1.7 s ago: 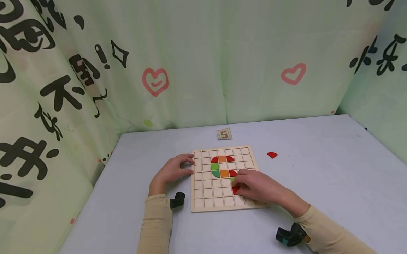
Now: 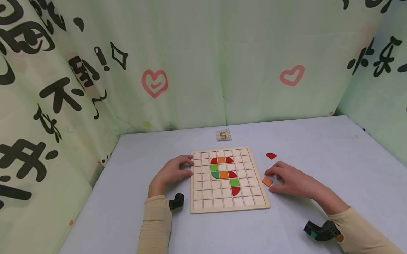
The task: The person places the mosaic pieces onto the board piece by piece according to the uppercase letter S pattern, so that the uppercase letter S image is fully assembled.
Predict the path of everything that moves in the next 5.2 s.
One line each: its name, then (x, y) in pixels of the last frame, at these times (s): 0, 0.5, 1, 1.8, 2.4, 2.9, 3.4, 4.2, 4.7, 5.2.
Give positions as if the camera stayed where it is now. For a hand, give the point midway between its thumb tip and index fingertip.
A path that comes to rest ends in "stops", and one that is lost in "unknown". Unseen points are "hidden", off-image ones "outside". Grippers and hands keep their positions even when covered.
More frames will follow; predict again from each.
orange square mosaic piece: (267, 181) (268, 182) (267, 181) (265, 174) (251, 174) (238, 183) (227, 191) stops
right hand: (270, 181) (272, 182) (271, 181) (267, 175) (254, 175) (240, 183) (232, 190) stops

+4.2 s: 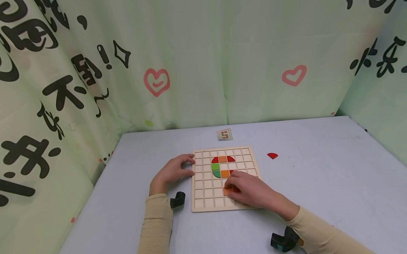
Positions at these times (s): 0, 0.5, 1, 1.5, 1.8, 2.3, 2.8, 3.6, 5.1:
right hand: (233, 191) (232, 191) (231, 191) (231, 191) (231, 190) (261, 156) (281, 153) (273, 160) (270, 161)

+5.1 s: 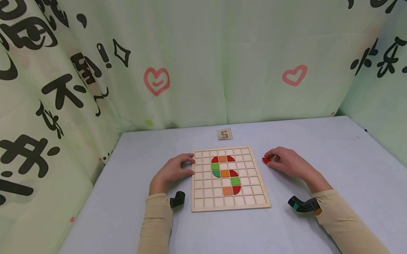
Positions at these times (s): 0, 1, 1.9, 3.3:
red quarter-circle mosaic piece: (266, 160) (218, 190) stops
right hand: (270, 161) (223, 188) (223, 190) (228, 187)

